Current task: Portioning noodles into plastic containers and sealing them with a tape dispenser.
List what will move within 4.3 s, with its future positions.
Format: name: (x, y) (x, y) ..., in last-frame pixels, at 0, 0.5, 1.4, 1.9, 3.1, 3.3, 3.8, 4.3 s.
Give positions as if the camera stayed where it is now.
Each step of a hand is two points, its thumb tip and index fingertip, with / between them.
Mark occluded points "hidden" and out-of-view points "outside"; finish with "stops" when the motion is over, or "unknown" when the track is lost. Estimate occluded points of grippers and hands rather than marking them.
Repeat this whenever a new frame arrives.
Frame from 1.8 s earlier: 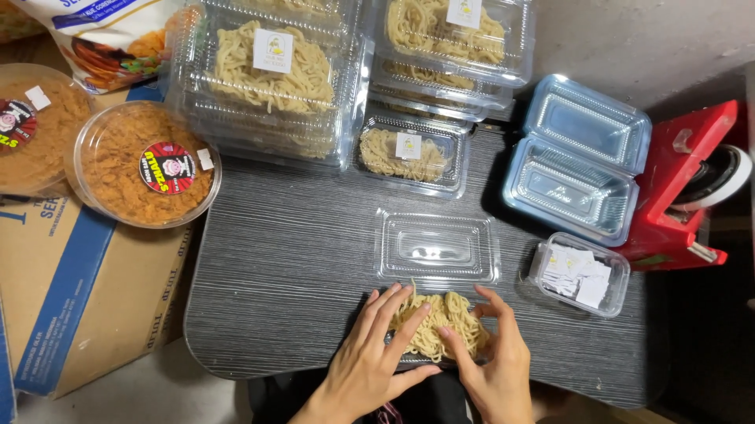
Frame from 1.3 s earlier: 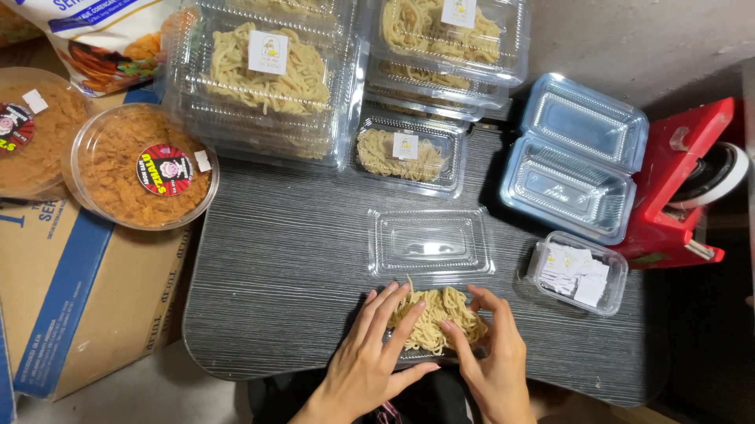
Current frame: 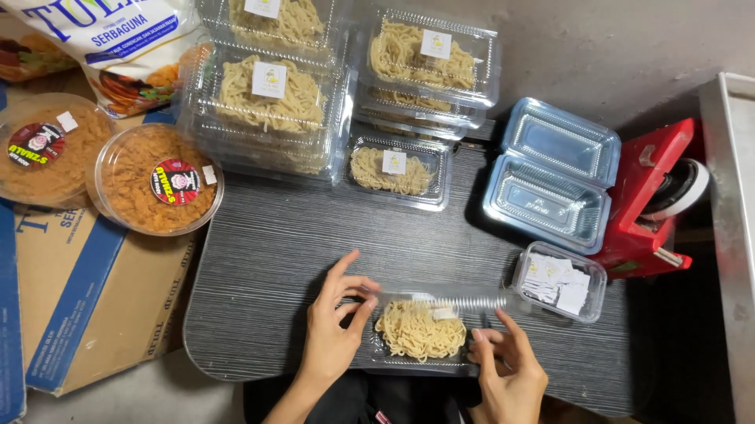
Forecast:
clear plastic clamshell container of noodles: (422, 331) (423, 331) (450, 244) stops
left hand: (377, 299)/(358, 253) (419, 355)/(411, 319) (449, 271)/(493, 243) (474, 293)/(496, 274) stops
right hand: (477, 333)/(496, 310) (468, 339)/(486, 312) (496, 325)/(504, 308) (577, 325)/(576, 318) (672, 239)/(672, 247) (688, 236)/(688, 240) (682, 257)/(698, 257) (658, 257)/(686, 255)

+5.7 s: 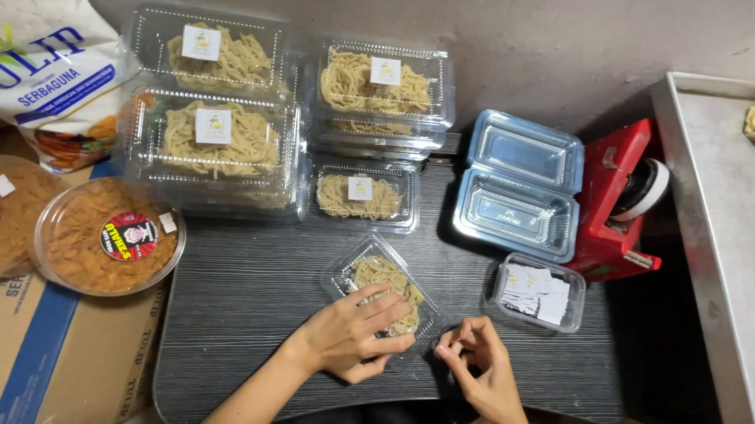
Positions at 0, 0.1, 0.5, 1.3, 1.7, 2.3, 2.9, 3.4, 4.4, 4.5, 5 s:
clear plastic clamshell container of noodles: (380, 292) (380, 293) (380, 295) (383, 295) (381, 294) (401, 312) (406, 314) (411, 316) stops
left hand: (389, 356)/(409, 340) (394, 357)/(411, 342) (394, 342)/(426, 346) (404, 343)/(424, 349) (406, 348)/(428, 348) (394, 372)/(414, 313) (403, 377)/(401, 299) (405, 390)/(405, 304) (410, 378)/(407, 301) (409, 376)/(408, 299) (408, 372)/(408, 300)
right hand: (439, 345)/(458, 340) (436, 348)/(460, 344) (430, 343)/(453, 335) (445, 363)/(446, 365) (435, 345)/(425, 355) (511, 320)/(510, 308) (638, 245)/(643, 259) (656, 243)/(656, 247) (632, 267)/(657, 259) (632, 268)/(666, 258) (634, 272)/(673, 276)

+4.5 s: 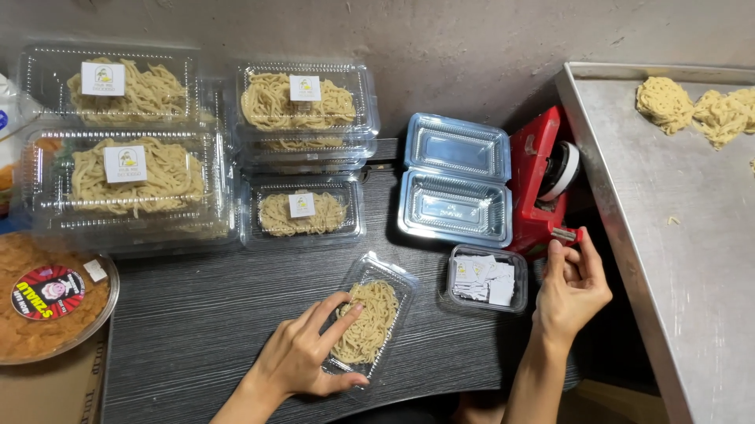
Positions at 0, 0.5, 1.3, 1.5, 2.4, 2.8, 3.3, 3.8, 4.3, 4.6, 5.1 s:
left hand: (368, 382)/(359, 306) (367, 378)/(359, 307) (369, 375)/(358, 307) (370, 375)/(359, 307) (369, 373)/(358, 306) (369, 372)/(358, 305) (368, 372)/(358, 305) (366, 360)/(356, 301) stops
right hand: (557, 241)/(584, 228) (559, 245)/(593, 244) (558, 242)/(555, 246) (561, 242)/(557, 247) (568, 248)/(564, 247) (552, 244)/(549, 248) (556, 249)/(549, 256) (451, 333)/(441, 341) (403, 334)/(401, 340) (394, 335)/(395, 336) (389, 333)/(402, 346)

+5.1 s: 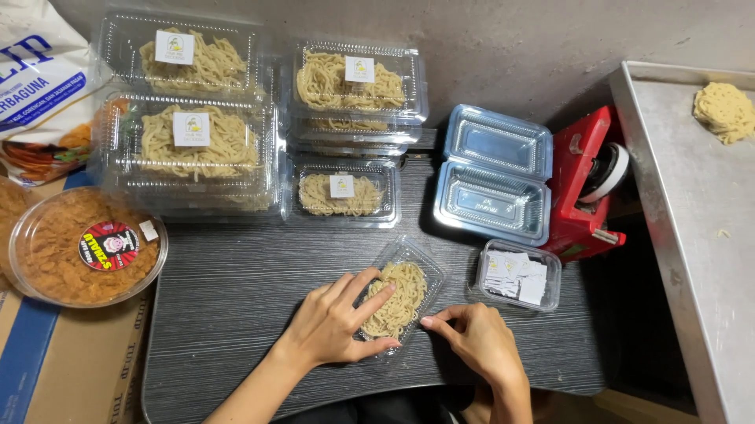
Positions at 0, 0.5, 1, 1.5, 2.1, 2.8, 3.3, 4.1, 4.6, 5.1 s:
left hand: (400, 343)/(394, 286) (399, 343)/(392, 286) (400, 344)/(391, 286) (398, 358)/(388, 286) (395, 382)/(415, 318) (398, 382)/(424, 306) (398, 379)/(425, 302) (401, 380)/(425, 302) (401, 380)/(426, 302) (403, 369)/(422, 295)
right hand: (420, 319)/(431, 333) (425, 344)/(453, 354) (426, 310)/(416, 326) (425, 307)/(425, 327) (564, 260)/(561, 247) (612, 219)/(616, 230) (613, 233)/(645, 222) (600, 243)/(669, 230) (604, 253)/(652, 243) (462, 332)/(504, 317)

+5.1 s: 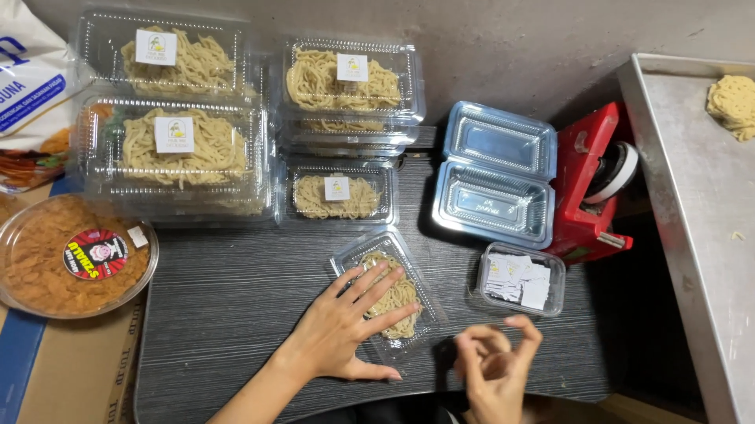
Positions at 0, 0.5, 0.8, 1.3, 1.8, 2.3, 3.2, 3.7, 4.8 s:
clear plastic clamshell container of noodles: (387, 294) (385, 293) (385, 294) (384, 292) (386, 295) (387, 302) (391, 316) (390, 317) (383, 320)
left hand: (400, 379)/(420, 303) (402, 376)/(419, 298) (401, 374)/(418, 298) (402, 371)/(418, 295) (396, 374)/(417, 315) (386, 335)/(390, 301) (371, 298)/(372, 290) (371, 302)/(374, 290) (377, 332)/(374, 307)
right hand: (462, 341)/(505, 326) (426, 348)/(463, 337) (420, 344)/(453, 332) (438, 346)/(425, 365) (406, 353)/(405, 365) (507, 289)/(511, 271) (498, 289)/(494, 270) (497, 297)/(503, 272) (390, 344)/(388, 315)

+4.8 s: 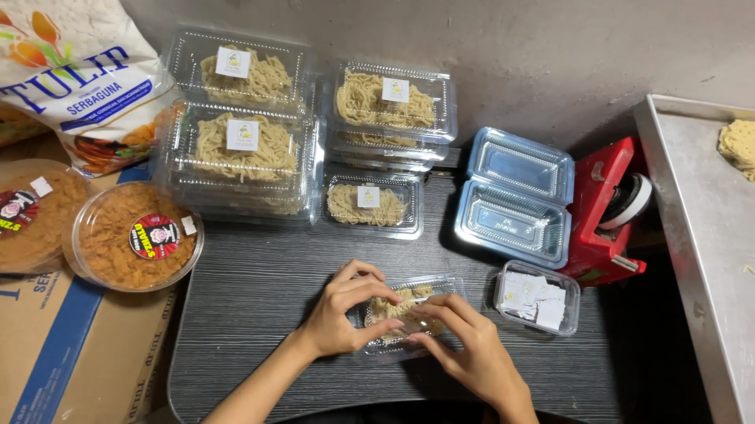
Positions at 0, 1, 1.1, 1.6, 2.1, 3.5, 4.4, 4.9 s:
small white paper logo label: hidden (412, 321) (414, 321) (410, 323) (411, 318) (369, 282) (385, 301) (387, 302)
left hand: (401, 326)/(398, 303) (397, 317)/(397, 313) (397, 319)/(395, 314) (396, 332)/(399, 328) (400, 333)/(399, 320) (366, 284)/(360, 280) (389, 302)/(392, 284) (390, 309)/(391, 286)
right hand: (412, 338)/(412, 311) (634, 264)/(638, 261) (628, 254)/(630, 258) (628, 246)/(632, 258) (636, 262)/(639, 260) (529, 302)/(556, 281) (402, 318)/(417, 278) (400, 315)/(415, 279)

